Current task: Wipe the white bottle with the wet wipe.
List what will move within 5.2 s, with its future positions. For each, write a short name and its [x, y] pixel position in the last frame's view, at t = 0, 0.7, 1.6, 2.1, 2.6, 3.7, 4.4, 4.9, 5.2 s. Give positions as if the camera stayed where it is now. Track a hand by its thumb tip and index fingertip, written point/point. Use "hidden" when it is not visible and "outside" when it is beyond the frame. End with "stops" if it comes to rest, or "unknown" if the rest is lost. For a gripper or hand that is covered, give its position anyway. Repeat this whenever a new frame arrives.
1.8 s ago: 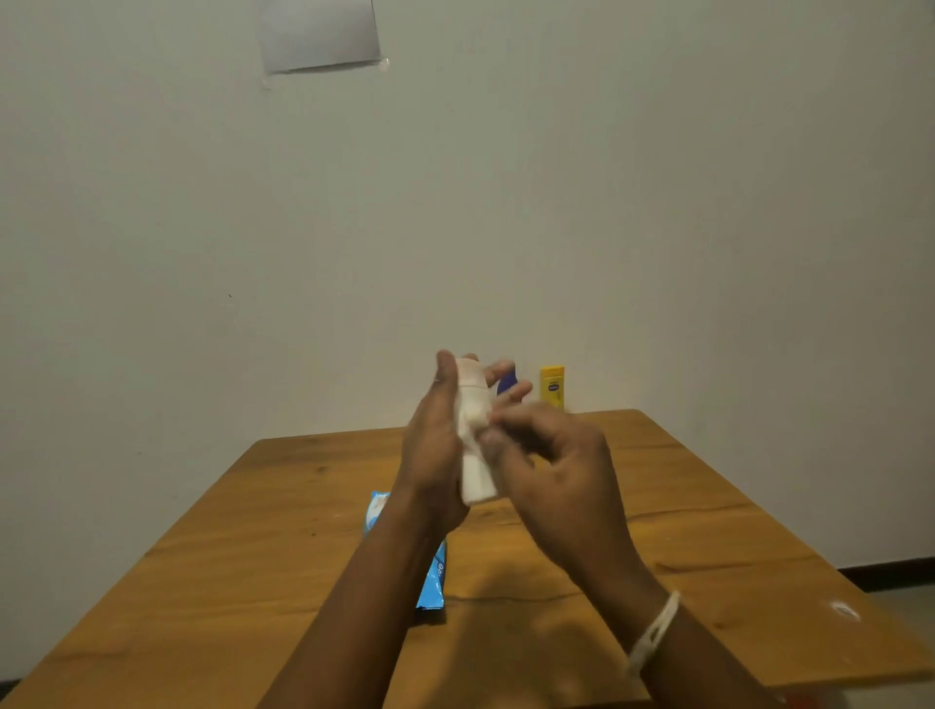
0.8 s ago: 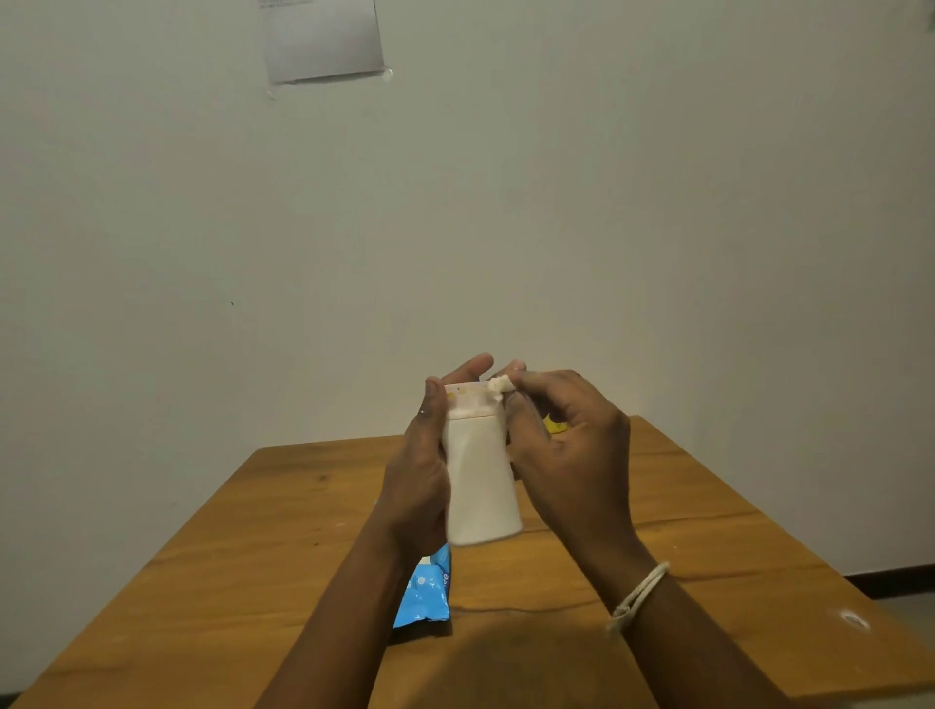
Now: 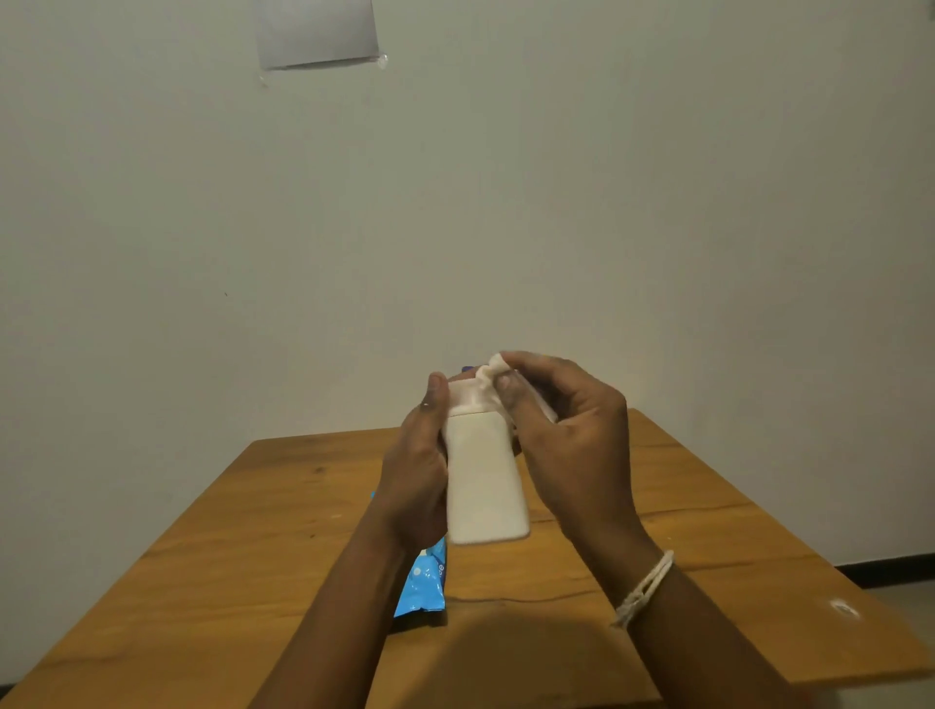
white bottle: [484, 462] [474, 438] [448, 420] [438, 418] [426, 414] [458, 421] [475, 450] [482, 470] [482, 480]
white wet wipe: [494, 373] [488, 405] [508, 417] [507, 400] [493, 439] [477, 479] [489, 406] [513, 390] [507, 479]
left hand: [438, 378]/[488, 378] [451, 357]/[476, 385] [395, 362]/[409, 389] [371, 372]/[383, 395] [443, 378]/[434, 375] [414, 360]/[460, 357] [510, 437]/[495, 395] [484, 419]/[483, 402] [455, 423]/[472, 417]
right hand: [506, 379]/[506, 355] [502, 414]/[495, 389] [519, 418]/[525, 397] [515, 406]/[520, 387] [495, 439]/[487, 419] [474, 482]/[479, 459] [501, 395]/[486, 388] [526, 393]/[518, 376] [510, 482]/[509, 463]

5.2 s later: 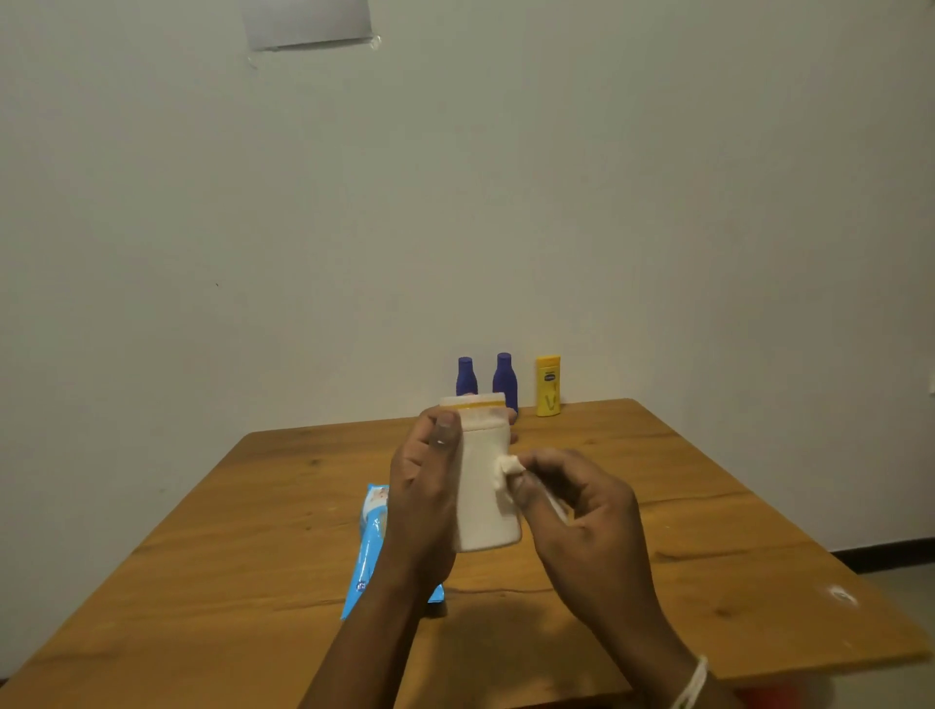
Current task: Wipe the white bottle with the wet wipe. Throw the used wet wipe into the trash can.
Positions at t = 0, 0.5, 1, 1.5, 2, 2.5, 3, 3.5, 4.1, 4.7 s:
white bottle: [482, 472] [442, 434] [426, 426] [504, 447] [550, 420] [602, 376] [600, 388] stops
white wet wipe: [508, 471] [509, 447] [491, 459] [520, 411] [601, 461] [669, 447] [664, 439] [670, 442] [574, 492] [506, 456]
left hand: [455, 414]/[472, 409] [384, 398]/[401, 396] [368, 405]/[368, 405] [487, 404]/[483, 387] [525, 375]/[526, 359] [608, 374]/[599, 350] [599, 378]/[592, 357] [623, 359]/[599, 324] [568, 455]/[574, 471] [488, 447]/[498, 451]
right hand: [512, 474]/[511, 455] [512, 454]/[517, 436] [489, 455]/[494, 442] [526, 407]/[524, 394] [599, 456]/[598, 450] [664, 458]/[666, 450] [658, 462]/[661, 449] [664, 459]/[664, 449] [566, 476]/[568, 474] [511, 426]/[506, 437]

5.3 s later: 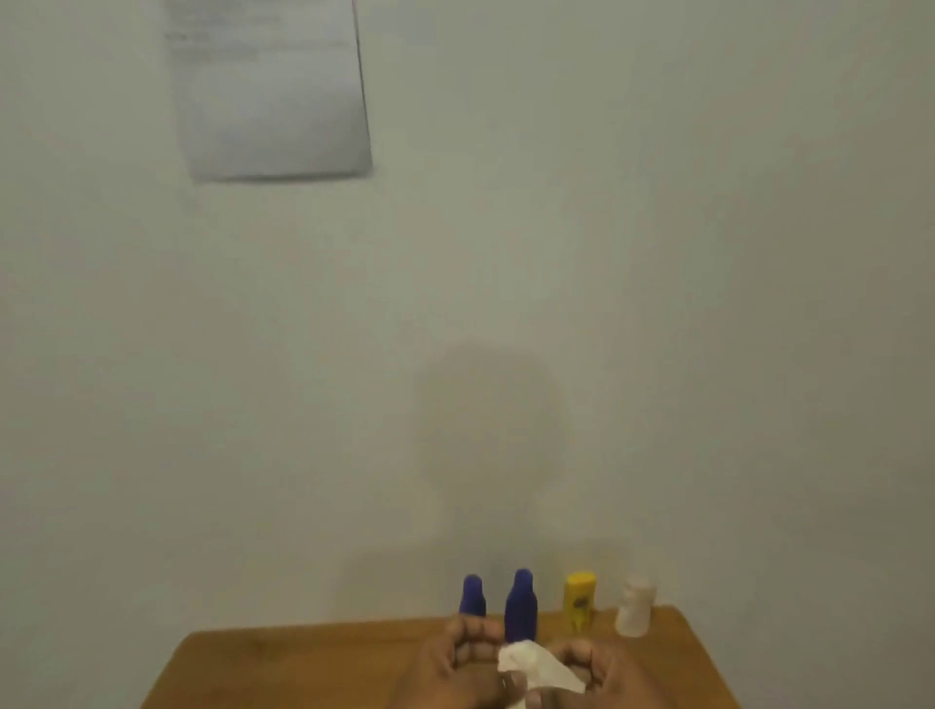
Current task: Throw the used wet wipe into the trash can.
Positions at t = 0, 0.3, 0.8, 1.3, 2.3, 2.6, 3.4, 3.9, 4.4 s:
white wet wipe: [536, 670] [528, 571] [628, 564] [818, 638] outside outside hidden hidden hidden
left hand: [515, 675]/[505, 652] [501, 574]/[514, 531] [591, 556]/[593, 531] [769, 611]/[759, 614] outside outside outside outside outside
right hand: outside/[531, 683] [544, 596]/[559, 577] [663, 572]/[667, 563] [806, 634]/[799, 615] outside outside outside/[570, 705] outside outside

